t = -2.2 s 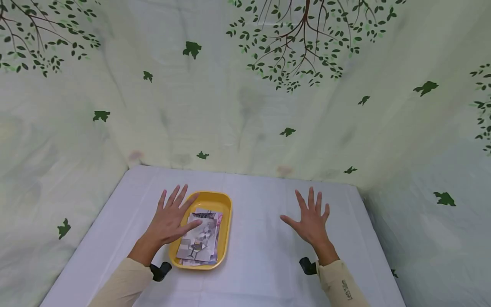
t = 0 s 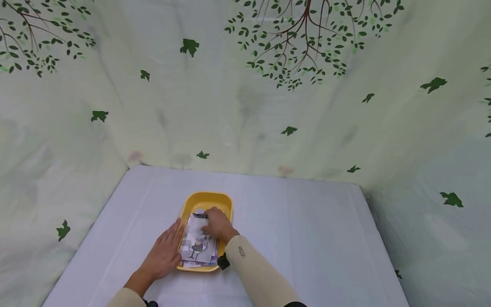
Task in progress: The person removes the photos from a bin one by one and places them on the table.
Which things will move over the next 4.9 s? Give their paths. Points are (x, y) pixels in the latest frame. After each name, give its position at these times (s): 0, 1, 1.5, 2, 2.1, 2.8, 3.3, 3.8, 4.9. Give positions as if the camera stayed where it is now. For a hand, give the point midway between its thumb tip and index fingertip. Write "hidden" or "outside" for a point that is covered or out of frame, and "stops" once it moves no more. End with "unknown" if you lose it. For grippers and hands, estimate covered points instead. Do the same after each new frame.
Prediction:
gray photo of a cat on a chair: (198, 239) (198, 245) (197, 246) (198, 246) (198, 245) (200, 238) (213, 214) (236, 191) (254, 207)
right hand: (196, 222) (192, 226) (192, 227) (191, 229) (191, 228) (193, 217) (208, 195) (233, 172) (247, 192)

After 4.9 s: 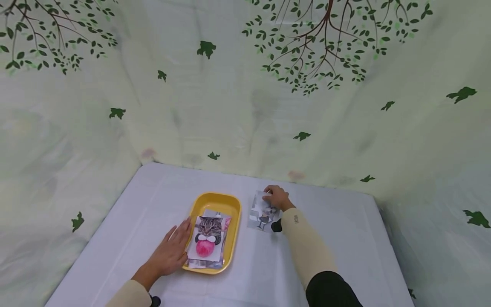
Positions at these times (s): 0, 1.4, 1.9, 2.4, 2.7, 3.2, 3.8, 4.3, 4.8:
photo of a cat with pink bubble gum: (206, 239) (206, 239) (206, 239) (206, 243) (205, 246) (206, 246) (207, 242) (221, 215) (253, 193)
right hand: (256, 195) (208, 211) (202, 219) (203, 223) (202, 225) (199, 226) (199, 220) (215, 196) (251, 174)

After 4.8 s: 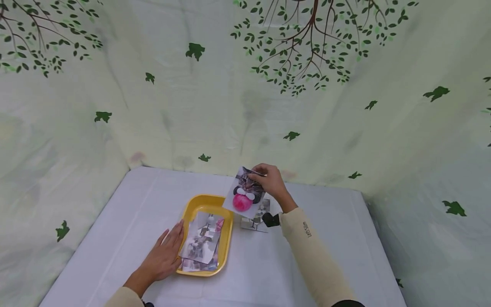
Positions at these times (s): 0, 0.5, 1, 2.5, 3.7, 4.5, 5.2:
photo of a cat with pink bubble gum: (245, 193) (280, 197) (290, 212) (285, 218) stops
right hand: (243, 175) (274, 179) (283, 195) (274, 198) (199, 214) (196, 220) (192, 222)

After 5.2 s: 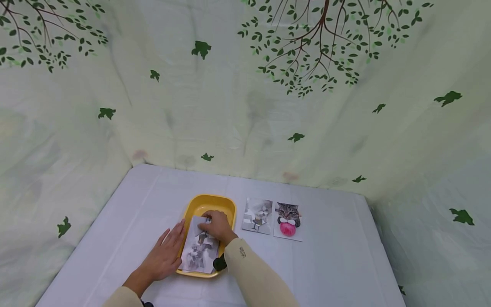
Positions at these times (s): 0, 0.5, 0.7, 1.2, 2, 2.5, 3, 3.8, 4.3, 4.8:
gray kitten photo with a pink corner: (200, 245) (201, 245) (204, 237) (223, 206) (301, 206) (325, 221) (324, 228) (318, 228) stops
right hand: (193, 221) (193, 221) (197, 214) (219, 185) (300, 184) (322, 201) (315, 208) (308, 207) (277, 195) (219, 206)

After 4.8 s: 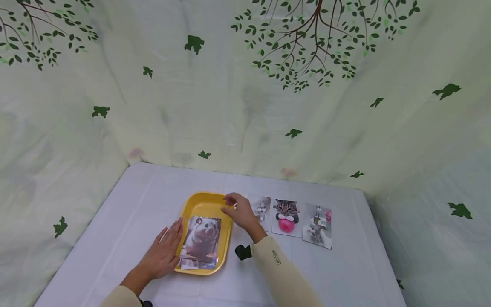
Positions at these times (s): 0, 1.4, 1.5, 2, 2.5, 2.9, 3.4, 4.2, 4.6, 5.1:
right hand: (216, 203) (195, 222) (194, 221) (195, 222) (194, 222) (192, 223) (192, 223) (192, 226) (189, 228) (188, 227)

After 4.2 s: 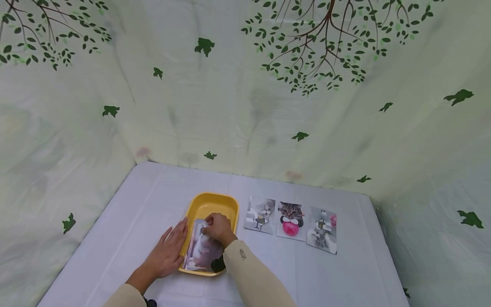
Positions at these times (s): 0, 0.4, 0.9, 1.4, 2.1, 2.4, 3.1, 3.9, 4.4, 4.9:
hamster photo: (206, 244) (206, 245) (205, 245) (206, 244) (240, 204) (263, 221) (254, 256) (253, 256) (259, 247) (259, 247)
right hand: (197, 226) (195, 228) (193, 227) (194, 223) (235, 182) (258, 198) (245, 234) (246, 230) (212, 213) (199, 222)

